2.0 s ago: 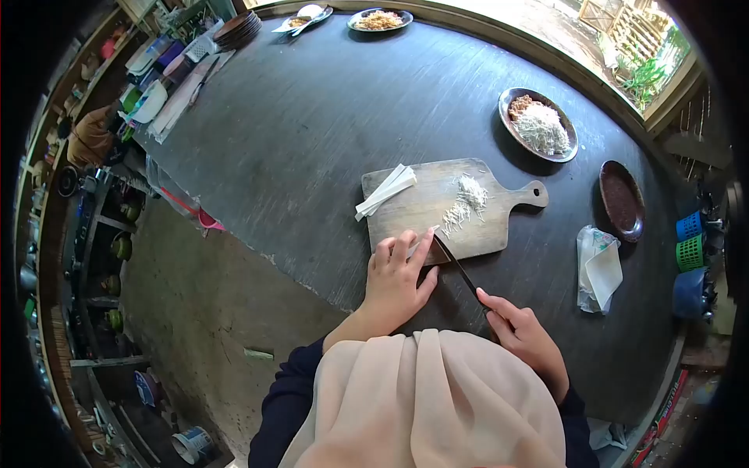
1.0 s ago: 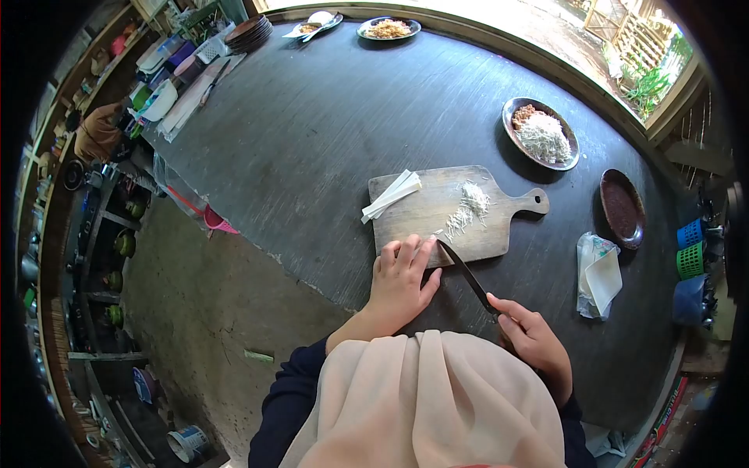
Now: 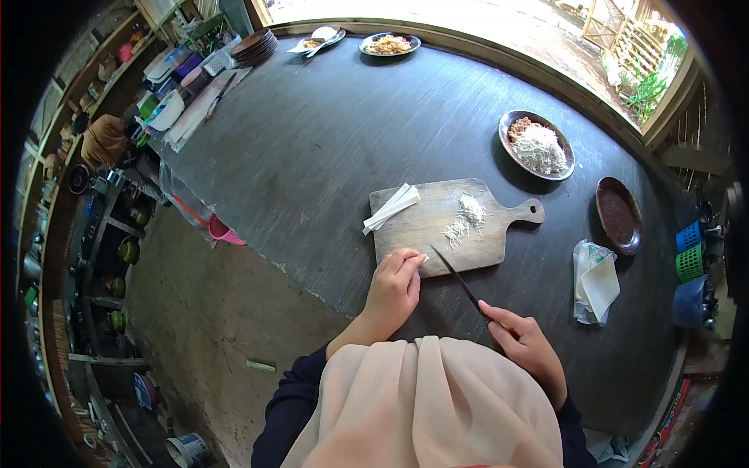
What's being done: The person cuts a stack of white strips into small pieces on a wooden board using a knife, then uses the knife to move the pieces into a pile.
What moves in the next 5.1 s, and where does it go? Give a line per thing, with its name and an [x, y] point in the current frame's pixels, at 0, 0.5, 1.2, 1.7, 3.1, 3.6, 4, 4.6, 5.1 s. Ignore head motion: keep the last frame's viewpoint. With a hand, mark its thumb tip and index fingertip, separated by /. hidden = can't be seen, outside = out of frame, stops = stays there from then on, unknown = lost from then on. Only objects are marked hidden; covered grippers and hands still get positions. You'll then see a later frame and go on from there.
dark-bladed kitchen knife: [466, 289] [457, 293] [463, 298] [458, 298] [453, 295] [451, 296] [460, 303] [454, 296] [453, 297]
right hand: [493, 325]/[484, 302] [485, 332]/[474, 309] [488, 337]/[477, 316] [481, 336]/[471, 312] [475, 337]/[466, 313] [473, 336]/[464, 312] [486, 343]/[475, 319] [480, 336]/[469, 313] [477, 338]/[466, 314]

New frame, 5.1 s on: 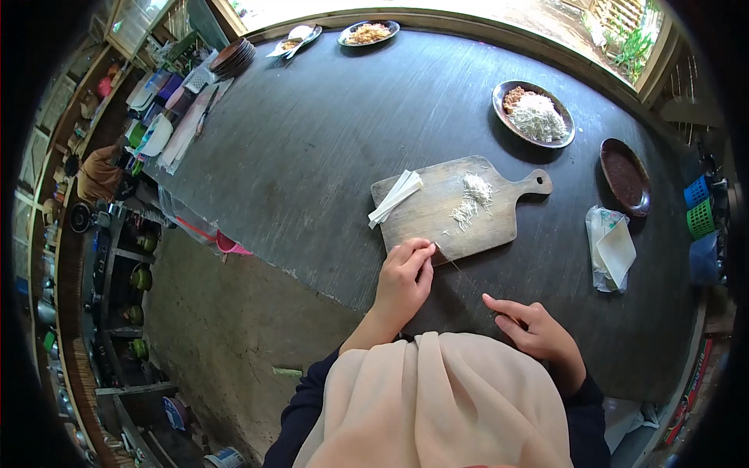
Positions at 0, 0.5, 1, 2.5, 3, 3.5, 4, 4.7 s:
dark-bladed kitchen knife: [469, 282] [473, 283] [472, 279] [469, 277] [472, 278] [483, 283] [485, 271] [473, 283]
right hand: [499, 321]/[485, 297] [502, 321]/[488, 297] [501, 316]/[487, 293] [498, 313]/[484, 291] [497, 306]/[481, 290] [512, 309]/[495, 292] [512, 303]/[496, 285] [505, 319]/[493, 297]

